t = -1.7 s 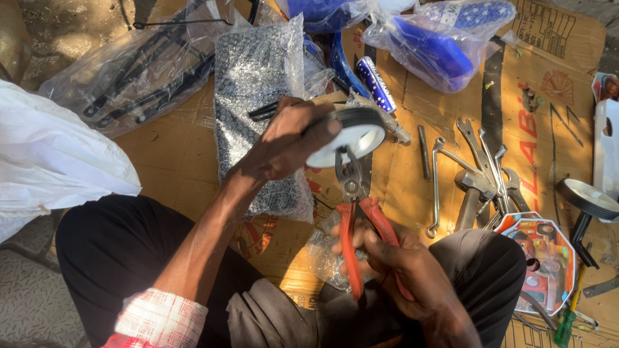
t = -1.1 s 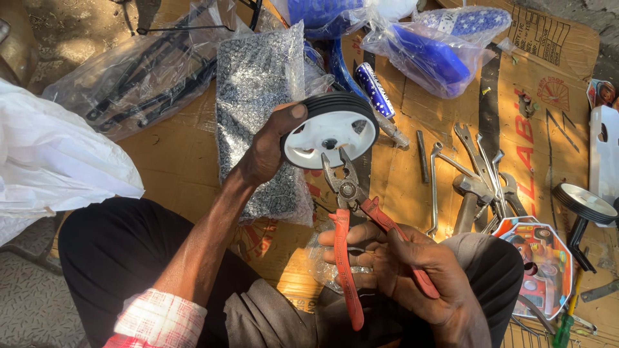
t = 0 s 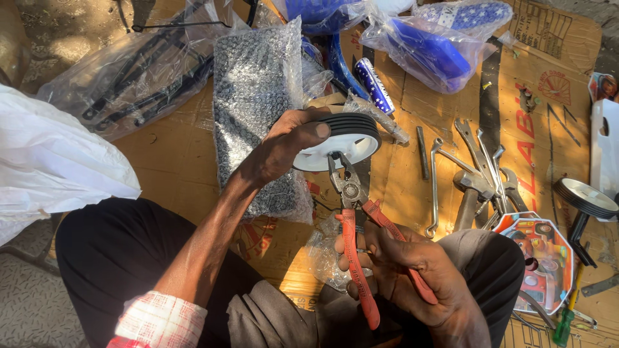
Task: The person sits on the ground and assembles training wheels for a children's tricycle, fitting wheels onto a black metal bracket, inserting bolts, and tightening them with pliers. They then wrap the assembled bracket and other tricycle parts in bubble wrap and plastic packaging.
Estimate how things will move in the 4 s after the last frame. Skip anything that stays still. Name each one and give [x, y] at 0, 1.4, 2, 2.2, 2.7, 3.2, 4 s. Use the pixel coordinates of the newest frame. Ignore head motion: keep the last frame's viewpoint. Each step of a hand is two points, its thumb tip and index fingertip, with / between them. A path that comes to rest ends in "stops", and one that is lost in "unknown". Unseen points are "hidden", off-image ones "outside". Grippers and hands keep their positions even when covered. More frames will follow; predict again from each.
white training wheel with black tire and bracket: [335, 143] [310, 97] [332, 122] [331, 122] [335, 126] [338, 133] [342, 142]
red-handled pliers: [359, 217] [367, 190] stops
small white hub cap: hidden hidden [350, 128] [351, 130] [349, 133] [354, 138] [343, 146]
left hand: [322, 133]/[341, 127] [263, 75]/[311, 77] [307, 98]/[334, 96] [306, 99]/[335, 97] [315, 105]/[337, 97] [323, 109]/[354, 110] [306, 106]/[337, 111]
right hand: [391, 228]/[352, 212] [325, 149]/[339, 143] [346, 144]/[353, 117] [347, 145]/[352, 121] [348, 147]/[352, 126] [348, 150]/[359, 124] [342, 168]/[368, 115]

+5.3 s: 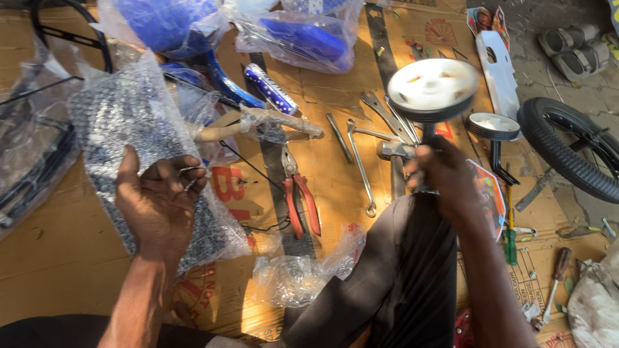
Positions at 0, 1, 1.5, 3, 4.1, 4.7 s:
white training wheel with black tire and bracket: [432, 90] [481, 122] [503, 129] stops
bubble-wrapped flat part: [150, 159] [164, 174] [170, 182] [11, 192] outside [133, 158]
handlebar wrapped in paper and plastic: [256, 123] [256, 123] [256, 123] [227, 25] [177, 94] [177, 94]
blue plastic backrest with cartoon face: [189, 92] [189, 92] [189, 92] [189, 92] [168, 113] [250, 62]
clear plastic bag: [193, 102] [193, 102] [193, 102] [193, 102] [167, 118] [256, 78]
left hand: [120, 153]/[167, 190] [139, 153]/[84, 174] [130, 149]/[116, 154] outside outside [132, 115]/[109, 98]
right hand: [420, 151]/[416, 147] [466, 126]/[468, 120] [298, 66]/[302, 19] [323, 51]/[318, 43] [190, 140]/[206, 139] [283, 61]/[278, 63]

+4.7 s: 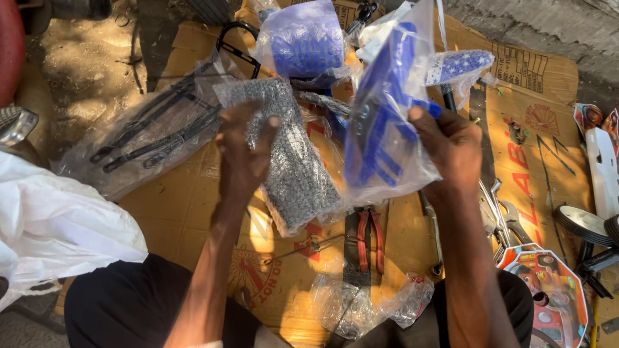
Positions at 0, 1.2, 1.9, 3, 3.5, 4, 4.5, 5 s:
bubble-wrapped flat part: [287, 157] [292, 190] stops
blue plastic backrest with cartoon face: [385, 106] [295, 130] [302, 137] [349, 169] [336, 207] [374, 161] [335, 164] [323, 183]
clear plastic bag: [389, 121] [294, 136] [304, 151] [359, 179] [343, 212] [370, 175] [345, 174] [313, 187]
left hand: [276, 122]/[262, 105] [240, 117]/[265, 135] [290, 155]/[289, 156] [311, 159]/[317, 159] [350, 152]/[329, 150] [349, 197]/[343, 205] [301, 177]/[315, 165] [281, 176]/[293, 172]
right hand: [418, 113]/[409, 113] [296, 190]/[294, 172] [315, 164]/[311, 154] [399, 117]/[403, 112] [363, 145]/[362, 137] [449, 80]/[451, 90] [394, 105]/[381, 103] [360, 162]/[346, 157]

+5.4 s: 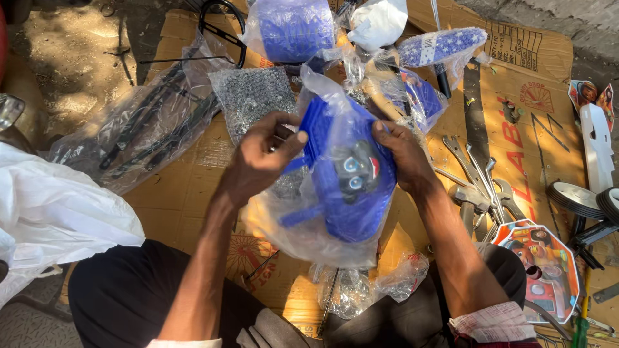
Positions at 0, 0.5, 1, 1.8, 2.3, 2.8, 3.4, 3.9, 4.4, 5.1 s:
blue plastic backrest with cartoon face: [346, 166] [310, 127] [229, 102] [228, 120] [233, 119] [237, 119] [241, 117] [255, 115] [260, 122] [343, 157]
clear plastic bag: [324, 189] [323, 180] [345, 161] [395, 195] [435, 135] [368, 220] [398, 263] [387, 267] stops
left hand: [295, 136]/[292, 125] [264, 121]/[264, 125] [193, 120]/[208, 119] [206, 131]/[223, 131] [215, 136]/[227, 138] [216, 135]/[233, 139] [221, 134]/[235, 137] [232, 134]/[237, 134] [228, 135]/[235, 141] [289, 140]/[299, 140]
right hand: [379, 124]/[362, 129] [384, 148]/[366, 144] [421, 161]/[422, 148] [445, 136]/[434, 131] [549, 137]/[523, 132] [377, 242]/[379, 231] [389, 271]/[411, 278] [359, 208]/[362, 205] [457, 158]/[461, 150] [393, 178]/[387, 163]

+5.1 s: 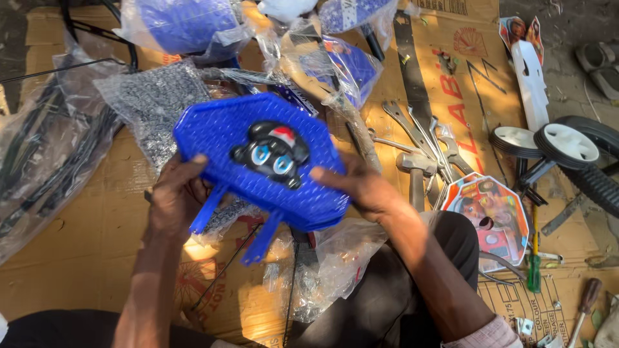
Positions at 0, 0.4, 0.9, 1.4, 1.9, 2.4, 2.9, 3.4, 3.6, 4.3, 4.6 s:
bubble-wrapped flat part: [160, 116] [160, 116] [196, 149] [201, 157] [238, 173] [228, 174] [183, 150] [146, 161] stops
blue plastic backrest with cartoon face: [263, 159] [498, 69] [478, 96] stops
thin black wire stay: [60, 70] [60, 70] [60, 70] [60, 70] [60, 70] [96, 108] [189, 116] [234, 139] [280, 152] hidden hidden
thin black wire stay: [242, 246] [242, 246] [242, 246] [242, 246] [242, 246] [242, 246] [242, 246] [296, 240] [305, 221] hidden hidden
black metal carrier rack: [53, 135] [53, 135] [53, 135] [53, 135] [53, 135] [53, 135] [53, 135] [53, 135] [53, 135] [53, 135] [44, 122]
long clear plastic bag: [50, 159] [50, 159] [50, 159] [50, 159] [50, 159] [50, 159] [50, 159] [50, 159] [50, 159] [50, 159] [26, 159]
left hand: [194, 154]/[210, 149] [169, 132]/[176, 137] [175, 148]/[136, 133] [204, 156]/[190, 141] [151, 134]/[94, 117] [72, 93]/[43, 90] [130, 120]/[147, 134] [220, 166]/[222, 174] [275, 218]/[276, 221] [152, 136]/[119, 132] [129, 154]/[80, 136]
right hand: [327, 168]/[321, 150] [520, 66]/[501, 59] [437, 99]/[437, 89] [231, 183]/[249, 167] [292, 170]/[294, 168] [287, 213]/[301, 196] [275, 150]/[285, 138] [297, 185]/[290, 180] [353, 149]/[312, 158] [428, 125]/[422, 100] [373, 164]/[364, 151]

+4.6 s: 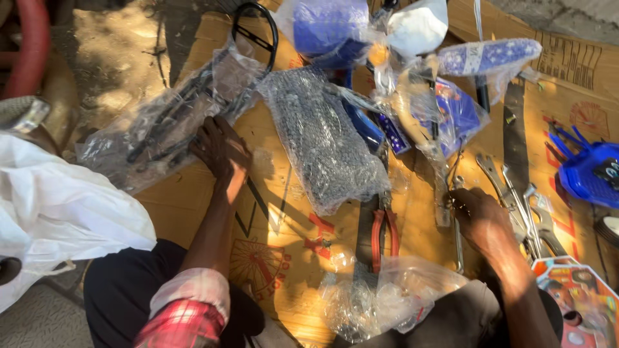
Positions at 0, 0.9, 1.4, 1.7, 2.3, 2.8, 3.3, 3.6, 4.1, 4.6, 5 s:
bubble-wrapped flat part: [324, 140] [324, 140] [324, 140] [324, 140] [324, 140] [330, 178] [320, 154] [324, 153] [325, 226] [328, 207] [317, 210]
black metal carrier rack: [201, 97] [332, 150] [436, 143] [417, 136] [355, 129] stops
long clear plastic bag: [172, 121] [271, 144] [282, 126] [278, 83] [408, 298] [426, 290] [432, 292] [405, 310] stops
left hand: [245, 137]/[218, 114] [275, 129]/[283, 123] [220, 105]/[211, 114] [211, 84]/[208, 79] [396, 234]/[391, 221] [320, 167]/[312, 162] [336, 183]/[296, 166] [326, 170]/[316, 167] [289, 137]/[311, 142] [306, 140]/[319, 140] [311, 136]/[302, 132]
right hand: [455, 210]/[449, 195] [467, 131]/[449, 124] [609, 127]/[574, 131] [497, 140]/[499, 131] [438, 243]/[433, 230] [407, 292]/[432, 302] [388, 307]/[404, 302] [392, 204]/[405, 187] [385, 222]/[380, 209] [367, 261]/[384, 210] [355, 161]/[371, 140]

